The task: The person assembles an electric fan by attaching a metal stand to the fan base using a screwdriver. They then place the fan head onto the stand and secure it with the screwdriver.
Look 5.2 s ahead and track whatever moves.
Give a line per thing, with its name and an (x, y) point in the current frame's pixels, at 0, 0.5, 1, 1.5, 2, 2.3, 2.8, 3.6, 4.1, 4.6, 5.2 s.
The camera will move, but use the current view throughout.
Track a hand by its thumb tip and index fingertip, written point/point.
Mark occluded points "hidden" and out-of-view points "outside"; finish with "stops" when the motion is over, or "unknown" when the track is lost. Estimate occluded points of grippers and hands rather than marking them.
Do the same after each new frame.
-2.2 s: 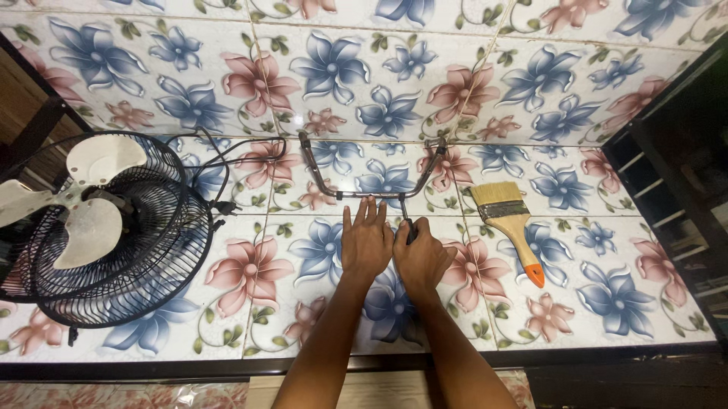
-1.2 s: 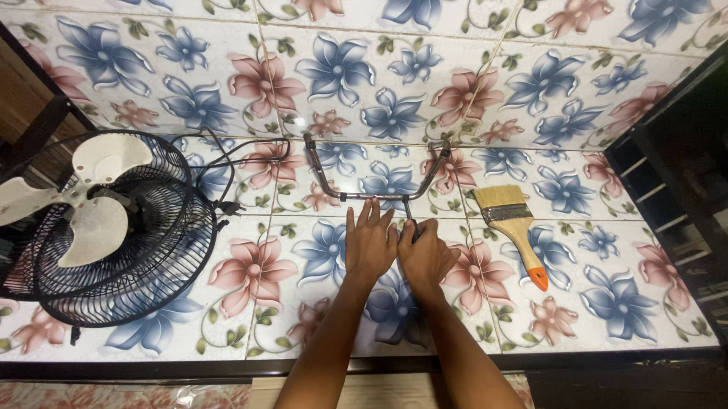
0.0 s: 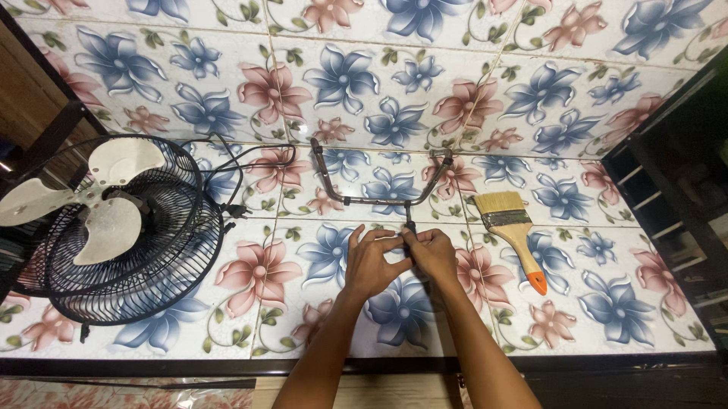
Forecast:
left hand: (413, 262)/(407, 241) (410, 261)/(406, 251) (411, 264)/(407, 248) (418, 262)/(409, 244) (411, 260)/(391, 236) (412, 257)/(399, 239) (415, 258)/(401, 234) (411, 266)/(412, 229) (408, 199)/(403, 197) (410, 199)/(404, 200) (402, 202)/(405, 193)
right hand: (405, 230)/(417, 243) (410, 231)/(414, 248) (410, 231)/(418, 248) (416, 224)/(415, 243) (406, 241)/(424, 248) (408, 235)/(419, 245) (415, 224)/(420, 241) (416, 225)/(420, 241) (414, 230)/(428, 229) (413, 224)/(417, 238) (415, 218)/(410, 234)

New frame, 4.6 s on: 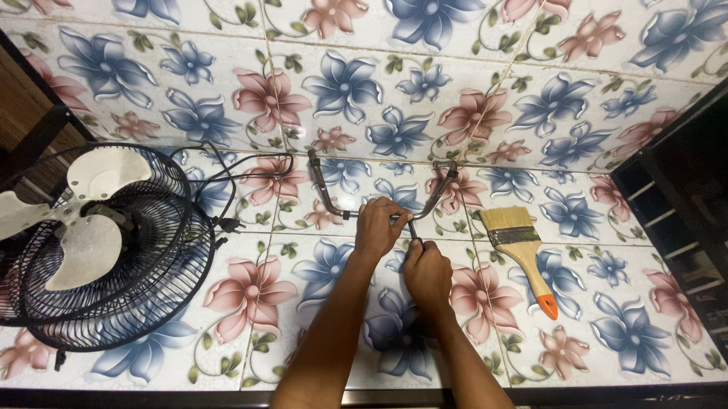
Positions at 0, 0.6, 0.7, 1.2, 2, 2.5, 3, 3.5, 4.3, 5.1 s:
right hand: (415, 240)/(419, 254) (417, 234)/(411, 250) (410, 238)/(419, 246) (414, 235)/(417, 250) (412, 237)/(421, 251) (421, 232)/(413, 243) (416, 234)/(423, 247) (411, 240)/(417, 238) (417, 231)/(417, 248) (417, 243)/(423, 242)

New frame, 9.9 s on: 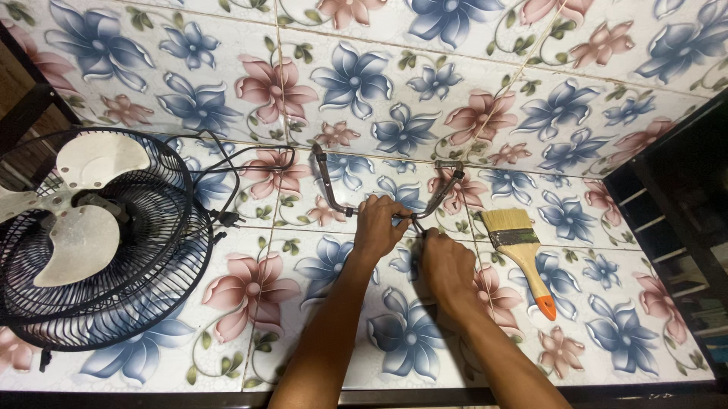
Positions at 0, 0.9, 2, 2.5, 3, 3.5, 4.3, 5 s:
right hand: (419, 242)/(434, 244) (420, 234)/(421, 245) (415, 235)/(429, 234) (419, 230)/(421, 239) (422, 244)/(432, 248) (413, 240)/(425, 245) (417, 245)/(423, 230) (418, 230)/(420, 237)

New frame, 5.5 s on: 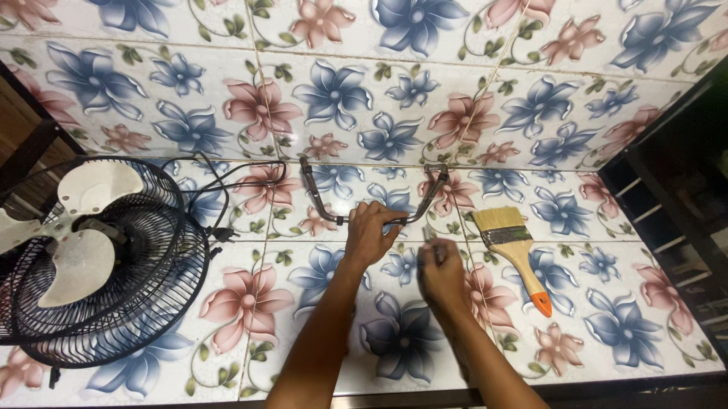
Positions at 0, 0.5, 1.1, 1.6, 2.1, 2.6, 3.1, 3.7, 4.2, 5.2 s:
U-shaped metal fan stand: (373, 219) (374, 218) (372, 223) (372, 216) (370, 233) (363, 241) (367, 233) (370, 229) stops
black-handled screwdriver: (435, 247) (445, 250) (477, 252) (476, 176) (483, 291) (480, 345) (521, 322) (487, 223) (479, 210) hidden
left hand: (401, 228)/(406, 215) (404, 224)/(405, 216) (328, 202)/(311, 187) (308, 160)/(306, 168) (308, 245)/(304, 234) (298, 276)/(298, 275) (296, 272)/(291, 270) stops
right hand: (427, 247)/(430, 247) (428, 248)/(435, 240) (447, 229)/(457, 223) (447, 165)/(447, 180) (453, 251)/(447, 242) (455, 296)/(460, 267) (493, 292)/(493, 277) (473, 215)/(475, 214) (467, 202)/(472, 202) (437, 206)/(428, 201)

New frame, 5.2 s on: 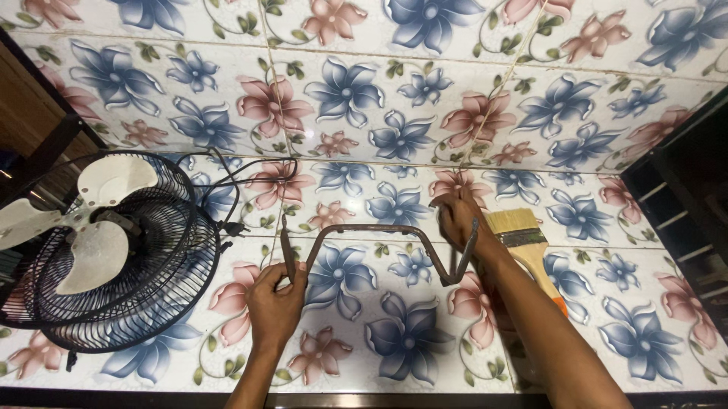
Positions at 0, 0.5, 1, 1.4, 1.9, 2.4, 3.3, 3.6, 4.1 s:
U-shaped metal fan stand: (374, 227) (374, 229) (372, 229) (370, 229) (360, 204) (341, 190) (338, 189) (338, 185) (335, 182)
black-handled screwdriver: hidden hidden hidden (472, 229) (496, 299) stops
paintbrush with orange-tipped handle: (526, 248) (526, 248) (526, 248) (526, 248) (521, 248) (527, 237) (524, 218) (530, 226) (507, 224)
left hand: (303, 265)/(299, 267) (303, 264)/(300, 267) (303, 264)/(301, 271) (299, 263)/(298, 270) (282, 265)/(287, 266) (267, 265)/(278, 262) stops
right hand: (445, 207)/(436, 202) (444, 199)/(448, 192) (448, 210)/(457, 190) (492, 208)/(491, 212) (540, 282)/(556, 278) (553, 267)/(559, 270) (547, 213)/(545, 214) (564, 237)/(558, 233) (523, 245)/(518, 253)

